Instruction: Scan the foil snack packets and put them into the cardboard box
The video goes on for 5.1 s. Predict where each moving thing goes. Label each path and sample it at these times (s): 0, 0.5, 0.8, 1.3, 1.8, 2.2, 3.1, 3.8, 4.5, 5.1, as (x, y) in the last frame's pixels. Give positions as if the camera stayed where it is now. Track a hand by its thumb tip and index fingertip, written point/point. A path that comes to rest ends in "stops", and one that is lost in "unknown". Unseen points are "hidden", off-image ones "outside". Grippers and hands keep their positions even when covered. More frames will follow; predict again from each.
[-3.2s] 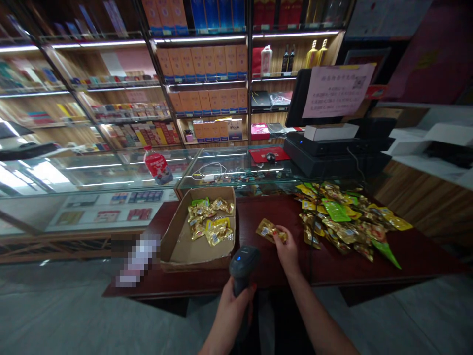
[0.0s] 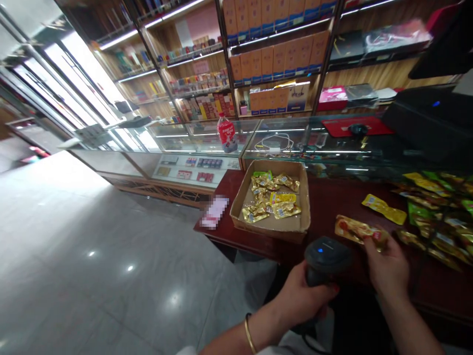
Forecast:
black handheld barcode scanner: (325, 260) (328, 274) (324, 262) (329, 253) (310, 243) (306, 232) (331, 236) (338, 235) (324, 236) (331, 237)
gold foil snack packet: (358, 231) (359, 225) (359, 222) (355, 221) (350, 221) (257, 209) stops
yellow foil snack packet: (384, 208) (384, 208) (384, 208) (384, 208) (384, 208) (384, 208) (362, 222) (367, 222) (311, 202) (311, 202)
gold foil snack packet: hidden hidden hidden hidden (427, 243) (427, 243) (427, 243) (427, 243) (427, 243) (376, 225)
left hand: (346, 291)/(331, 281) (347, 309)/(333, 296) (345, 293)/(328, 281) (350, 280)/(333, 270) (331, 262)/(314, 257) (323, 251)/(310, 249) (354, 259)/(335, 257) (361, 258)/(342, 256) (346, 256)/(328, 252) (356, 260)/(338, 256)

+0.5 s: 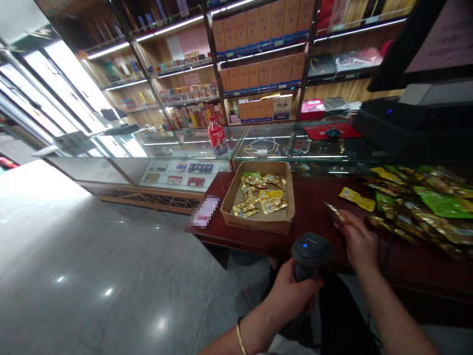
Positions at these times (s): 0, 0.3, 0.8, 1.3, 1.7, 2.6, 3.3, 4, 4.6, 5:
black handheld barcode scanner: (310, 254) (305, 244) (309, 235) (293, 229) (289, 219) (311, 221) (316, 220) (305, 222) (311, 222) (303, 224)
gold foil snack packet: (336, 214) (337, 211) (333, 211) (329, 211) (246, 205) stops
yellow foil snack packet: (357, 199) (357, 199) (357, 199) (357, 199) (357, 199) (338, 209) (340, 208) (290, 189) stops
gold foil snack packet: hidden hidden hidden (390, 224) (390, 224) (390, 224) (390, 224) (390, 224) (349, 212) (326, 211)
left hand: (325, 281)/(315, 274) (323, 267)/(310, 262) (327, 256)/(314, 251) (311, 242)/(298, 243) (304, 233)/(294, 236) (330, 238)/(315, 240) (335, 236)/(321, 239) (323, 236)/(310, 238) (331, 239)/(318, 239) (321, 238)/(309, 239)

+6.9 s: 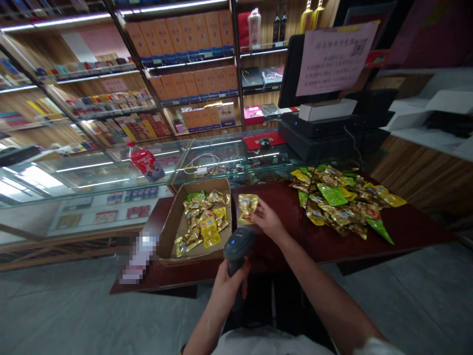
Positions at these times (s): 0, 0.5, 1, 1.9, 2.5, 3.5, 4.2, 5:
black handheld barcode scanner: (239, 248) (241, 247) (241, 246) (248, 242) (242, 250) (248, 249) (257, 255) (258, 250)
green foil snack packet: hidden hidden (271, 214) (269, 220) (234, 198) (189, 230) stops
gold foil snack packet: hidden hidden (293, 236) (274, 239) (274, 239) hidden (274, 221) (273, 222)
left hand: (251, 261)/(247, 262) (253, 262)/(249, 262) (255, 261)/(249, 263) (261, 257)/(255, 259) (255, 265)/(250, 266) (262, 266)/(254, 269) (267, 271)/(261, 270) (268, 264)/(261, 263)
right hand: (248, 215)/(250, 200) (282, 203)/(296, 192) (266, 224)/(267, 211) (271, 222)/(276, 205) (242, 203)/(248, 181) unknown

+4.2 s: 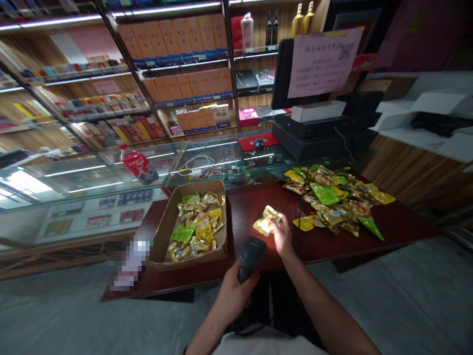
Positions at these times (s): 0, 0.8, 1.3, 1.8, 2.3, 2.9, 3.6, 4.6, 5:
black handheld barcode scanner: (251, 255) (252, 250) (257, 245) (256, 245) (259, 246) (256, 245) (247, 253) (250, 250) (252, 248)
left hand: (261, 271)/(255, 270) (262, 264)/(256, 264) (266, 258)/(260, 257) (264, 260)/(260, 253) (267, 261)/(262, 253) (266, 258)/(260, 251) (257, 267)/(250, 264) (261, 268)/(253, 267) (263, 265)/(255, 264)
right hand: (271, 220)/(274, 214) (270, 220)/(273, 214) (270, 220)/(272, 215) (269, 220)/(271, 214) (269, 221)/(270, 214) (269, 221)/(270, 214) (268, 233)/(268, 221) (268, 233)/(272, 226) (269, 233)/(272, 224)

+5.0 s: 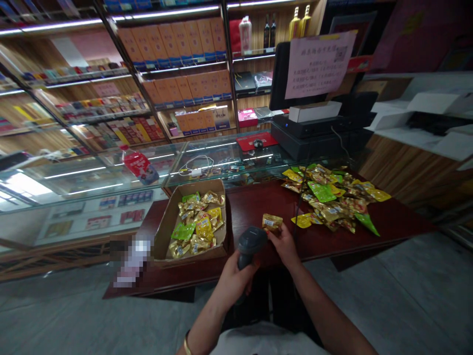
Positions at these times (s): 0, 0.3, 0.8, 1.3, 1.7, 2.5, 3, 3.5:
black handheld barcode scanner: (251, 244) (246, 249) (238, 251) (246, 250) (249, 249) (237, 248) (231, 252) (237, 247)
gold foil snack packet: (272, 224) (261, 219) hidden hidden hidden hidden hidden hidden
yellow foil snack packet: (303, 220) (303, 220) (303, 220) (303, 220) (299, 218) (314, 211) (259, 218) (258, 219)
left hand: (262, 260)/(254, 259) (258, 265)/(250, 266) (251, 263)/(244, 266) (258, 263)/(250, 266) (260, 263)/(252, 266) (250, 262)/(243, 265) (244, 265)/(238, 269) (249, 261)/(243, 265)
right hand: (268, 231)/(271, 222) (260, 223)/(261, 214) (252, 209)/(252, 201) (315, 222)/(318, 216) (304, 221)/(305, 216) (313, 217)/(317, 210) (260, 221)/(260, 214) (261, 223)/(260, 216)

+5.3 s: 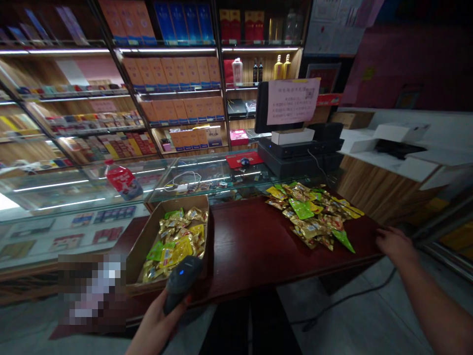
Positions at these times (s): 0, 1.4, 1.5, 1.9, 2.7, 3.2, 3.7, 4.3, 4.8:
black handheld barcode scanner: (183, 279) (200, 275) (197, 275) (197, 278) (207, 265) (203, 268) (194, 274) (203, 271) (204, 272)
green foil snack packet: (302, 209) (296, 212) (292, 215) (256, 225) (238, 240) (237, 237) (169, 235) stops
gold foil snack packet: hidden hidden hidden (287, 238) (287, 238) (287, 238) (287, 238) (278, 239) (249, 234)
left hand: (195, 297)/(188, 299) (209, 289)/(205, 294) (206, 289)/(203, 293) (208, 291)/(204, 295) (216, 277)/(214, 282) (213, 282)/(210, 285) (203, 287)/(203, 290) (211, 285)/(210, 289) (214, 287)/(210, 290)

